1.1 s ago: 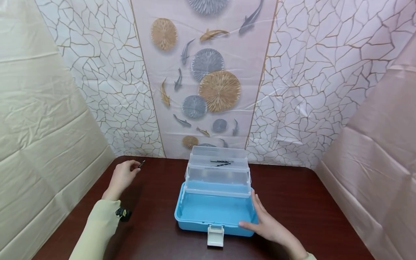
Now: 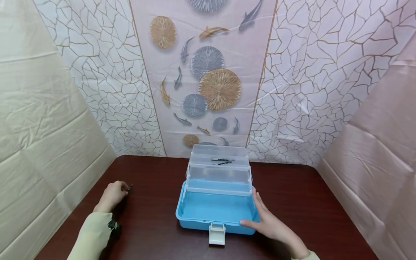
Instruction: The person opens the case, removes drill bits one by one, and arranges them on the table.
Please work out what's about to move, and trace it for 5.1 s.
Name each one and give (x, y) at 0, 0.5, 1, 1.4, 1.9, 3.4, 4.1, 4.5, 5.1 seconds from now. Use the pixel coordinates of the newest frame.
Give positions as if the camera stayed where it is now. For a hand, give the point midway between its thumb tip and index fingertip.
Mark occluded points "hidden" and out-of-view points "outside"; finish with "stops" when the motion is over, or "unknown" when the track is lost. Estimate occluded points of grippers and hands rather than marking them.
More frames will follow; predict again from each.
thick black and gold drill bit: (127, 190) (127, 191) (126, 191) (126, 191) (127, 190) (121, 198) stops
left hand: (132, 190) (132, 190) (131, 190) (131, 190) (132, 188) (185, 150) (211, 146) (218, 155) (220, 161)

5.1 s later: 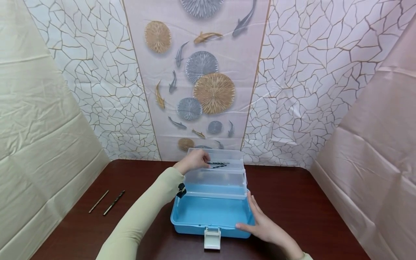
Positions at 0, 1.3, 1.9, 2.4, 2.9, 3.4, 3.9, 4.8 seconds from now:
thin dark drill bit: (216, 163) (216, 164) (216, 164) (216, 164) (216, 164) (215, 163) (214, 164) (189, 157)
left hand: (215, 164) (215, 166) (214, 166) (213, 167) (213, 167) (211, 165) (213, 167) (189, 161)

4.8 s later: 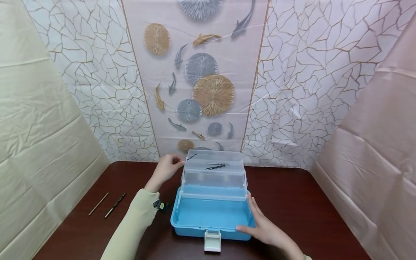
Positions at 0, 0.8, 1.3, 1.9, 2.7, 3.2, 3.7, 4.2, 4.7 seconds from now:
thin dark drill bit: (188, 159) (144, 188) (133, 203) (131, 206) (130, 206) (128, 206) (128, 205) (125, 203) (123, 202)
left hand: (189, 162) (145, 190) (136, 203) (134, 210) (130, 210) (129, 209) (129, 209) (126, 207) (124, 206)

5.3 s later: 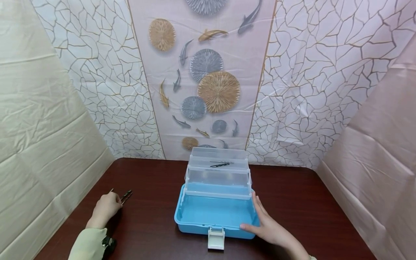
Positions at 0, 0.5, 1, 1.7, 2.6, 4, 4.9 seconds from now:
left hand: (125, 205) (125, 205) (125, 205) (141, 186) (192, 153) (219, 154) (218, 153)

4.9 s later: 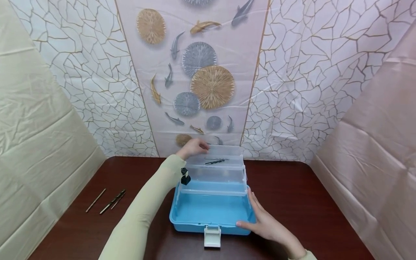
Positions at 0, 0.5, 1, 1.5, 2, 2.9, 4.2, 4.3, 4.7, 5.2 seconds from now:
medium black twist drill bit: (214, 162) (214, 162) (214, 162) (215, 162) (217, 162) (218, 157) (162, 159) (156, 162) (134, 170) (134, 186)
left hand: (213, 150) (216, 150) (222, 155) (220, 162) (222, 162) (223, 156) (167, 156) (162, 158) (141, 167) (140, 184)

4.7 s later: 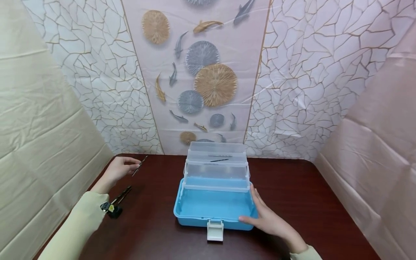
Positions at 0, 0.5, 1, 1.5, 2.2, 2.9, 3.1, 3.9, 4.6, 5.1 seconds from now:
medium black twist drill bit: (140, 166) (140, 182) (135, 191) (135, 192) (135, 192) (135, 192) (135, 192) (134, 193) hidden hidden
left hand: (146, 163) (145, 179) (140, 188) (140, 190) (140, 189) (140, 189) (140, 190) (142, 181) (163, 159) (185, 148)

